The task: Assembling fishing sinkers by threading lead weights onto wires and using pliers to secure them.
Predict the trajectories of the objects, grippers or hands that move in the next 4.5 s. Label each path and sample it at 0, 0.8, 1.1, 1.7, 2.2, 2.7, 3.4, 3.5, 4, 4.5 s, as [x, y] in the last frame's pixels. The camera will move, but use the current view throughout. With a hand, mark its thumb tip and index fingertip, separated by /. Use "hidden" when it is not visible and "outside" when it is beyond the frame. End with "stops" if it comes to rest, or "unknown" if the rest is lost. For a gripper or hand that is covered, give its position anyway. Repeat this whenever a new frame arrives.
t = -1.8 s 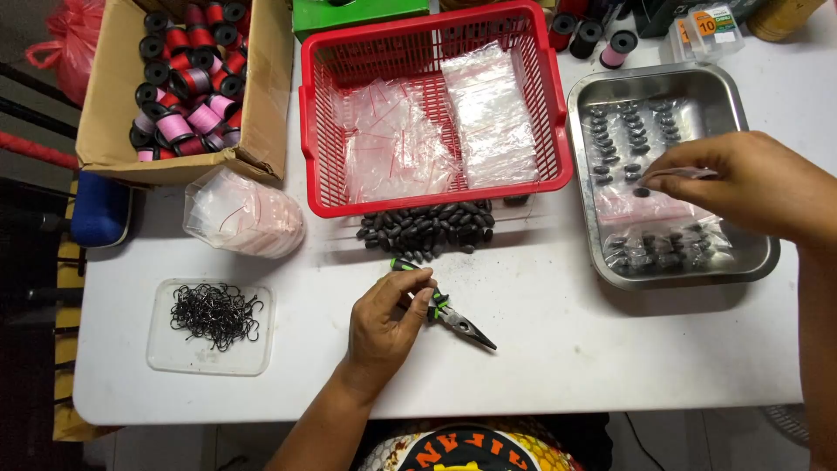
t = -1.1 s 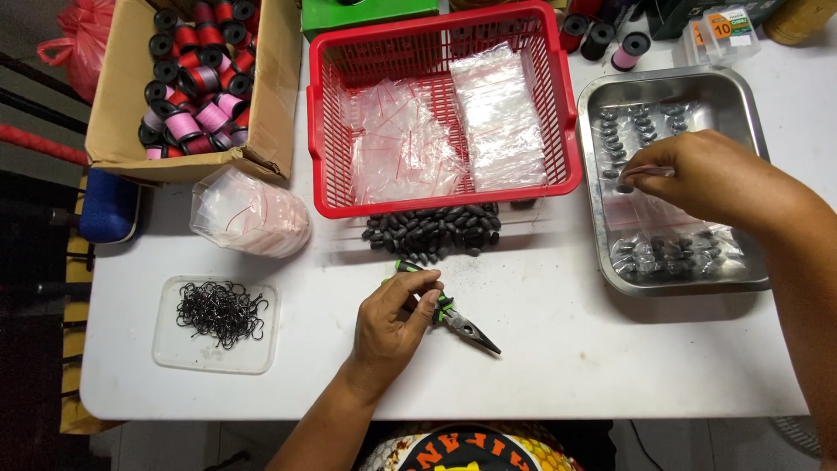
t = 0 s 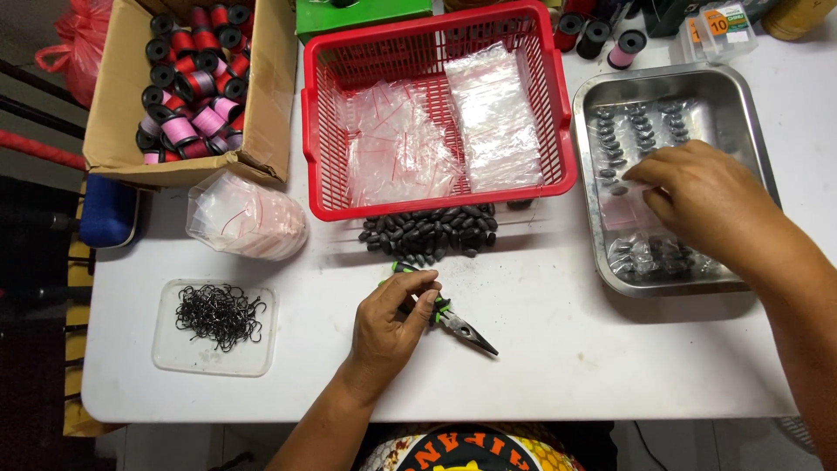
left hand: [433, 295]/[434, 273] [434, 296]/[435, 276] [434, 295]/[435, 275] [435, 294]/[436, 275] [435, 294]/[436, 275] [436, 294]/[437, 274] [436, 295]/[437, 275] [439, 297]/[439, 275] [436, 297]/[437, 276] [406, 312]/[416, 298]
right hand: [649, 189]/[630, 179] [624, 235]/[623, 209] [622, 231]/[617, 201] [620, 232]/[614, 204] [616, 229]/[613, 204] [615, 229]/[612, 203] [612, 216]/[623, 218] [610, 220]/[623, 218] [734, 279]/[719, 275] [636, 353]/[630, 343]

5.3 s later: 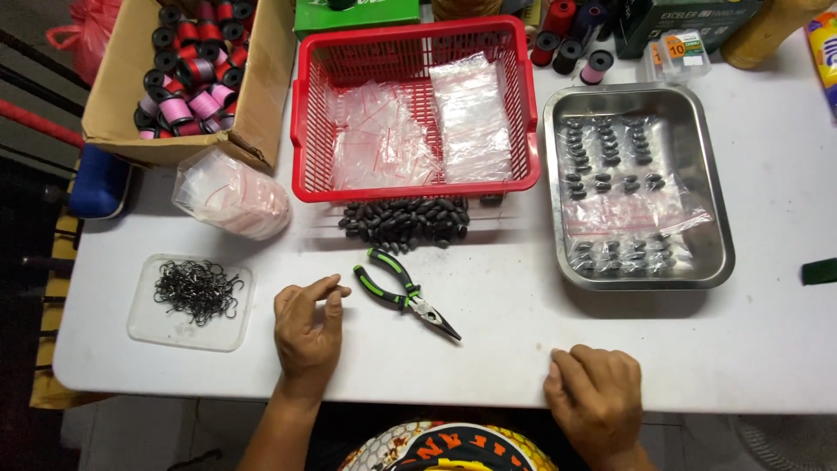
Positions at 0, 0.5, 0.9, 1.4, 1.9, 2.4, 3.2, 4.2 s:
left hand: [340, 297]/[337, 281] [340, 292]/[337, 280] [328, 279]/[329, 269] [336, 277]/[336, 269] [336, 293]/[340, 284] [323, 294]/[337, 290] [178, 38]/[215, 14] [167, 37]/[214, 21]
right hand: [554, 365]/[555, 356] [492, 367]/[504, 365] [489, 354]/[496, 368] [489, 359]/[498, 367] [491, 346]/[501, 352] [459, 370]/[462, 359] [293, 413]/[305, 405] [300, 374]/[287, 365]

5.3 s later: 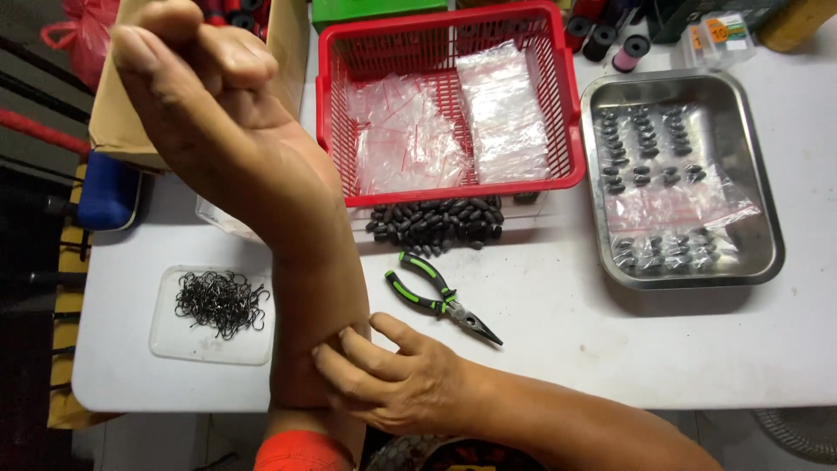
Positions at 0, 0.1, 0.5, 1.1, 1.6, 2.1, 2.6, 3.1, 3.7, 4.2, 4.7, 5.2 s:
left hand: [126, 53]/[201, 30] [138, 60]/[206, 31] [136, 81]/[203, 49] [21, 105]/[114, 61] [112, 87]/[187, 52] [166, 94]/[249, 51] [256, 56]/[299, 30] [364, 124]/[353, 126] [416, 281]/[422, 266] [416, 287]/[410, 278] [409, 279]/[400, 279] [404, 274]/[400, 271]
right hand: [344, 397]/[327, 382] [349, 416]/[340, 408] [340, 431]/[325, 419] [362, 414]/[344, 400] [353, 416]/[344, 406] [364, 422]/[362, 420] [375, 400]/[378, 401] [374, 393]/[383, 396] [501, 243]/[507, 239] [481, 245]/[471, 241] [478, 245]/[483, 249] [477, 243]/[485, 245]

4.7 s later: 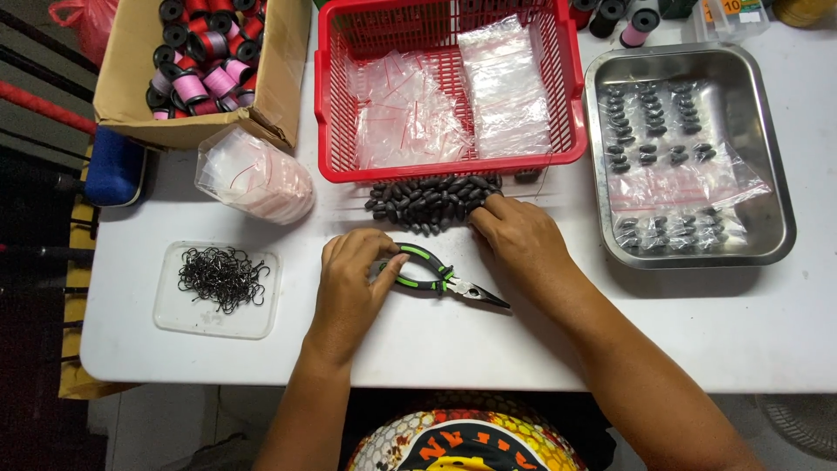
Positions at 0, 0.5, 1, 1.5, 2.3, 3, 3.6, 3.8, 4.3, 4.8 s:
gray oval lead sinker: hidden hidden [479, 220] [489, 199] [482, 205] [479, 213] stops
left hand: [406, 255]/[397, 255] [400, 249]/[396, 246] [394, 248]/[391, 248] [465, 205]/[475, 183] [470, 215]/[477, 193] [473, 216]/[480, 198] [473, 216]/[467, 211] [470, 216]/[467, 212] [469, 218]/[471, 217] [466, 207]/[474, 207]
right hand: [477, 224]/[482, 228] [476, 222]/[484, 224] [473, 224]/[480, 214] [493, 210]/[490, 183] [486, 219]/[487, 187] [480, 221]/[482, 205] [480, 223]/[477, 205] [486, 215]/[477, 203] stops

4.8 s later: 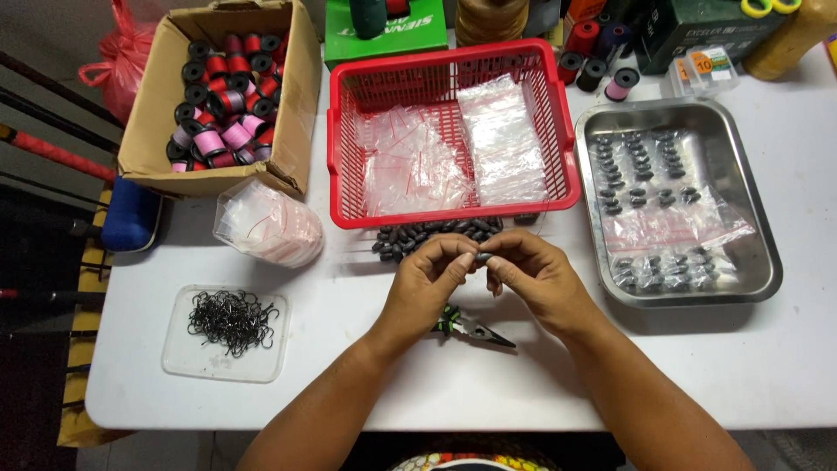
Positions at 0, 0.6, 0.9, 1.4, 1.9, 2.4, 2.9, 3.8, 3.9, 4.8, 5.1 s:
left hand: [470, 254]/[478, 253] [465, 254]/[472, 258] [465, 254]/[471, 255] [470, 256]/[471, 255] [469, 259]/[473, 260] [470, 260]/[474, 261] [488, 280]/[488, 250] [459, 244]/[459, 227] [467, 228]/[467, 210] [505, 235]/[504, 218] [502, 237]/[504, 218]
right hand: [491, 260]/[483, 245] [490, 263]/[481, 249] [491, 261]/[481, 244] [493, 260]/[484, 247] [491, 265]/[481, 250] [490, 267]/[481, 250] [493, 258]/[487, 254] [550, 203]/[554, 200] [570, 185]/[561, 189] [570, 237]/[554, 227] [558, 252]/[546, 240]

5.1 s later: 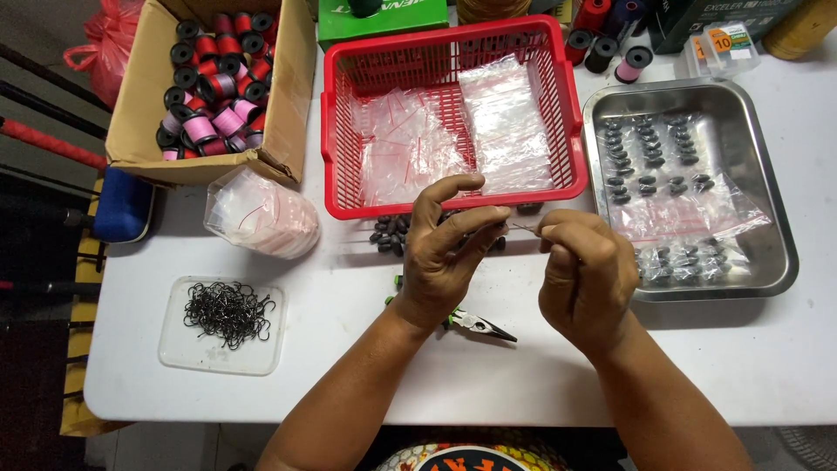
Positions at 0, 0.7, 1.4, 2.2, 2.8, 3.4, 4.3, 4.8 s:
thin metal wire: [522, 228] [517, 231] [531, 231] [527, 243] [518, 268] [529, 247] [515, 275] [519, 270]
left hand: [502, 229]/[504, 209] [510, 232]/[512, 215] [517, 237]/[512, 210] [513, 246]/[525, 231] [512, 236]/[530, 226] [514, 241]/[535, 237] [509, 232]/[529, 227] [505, 238]/[521, 224]
right hand: [560, 246]/[548, 233] [547, 246]/[534, 235] [568, 210]/[558, 206] [564, 191]/[545, 210] [542, 204]/[520, 222] [562, 192]/[544, 210] [536, 203]/[521, 227] [537, 197]/[526, 210]

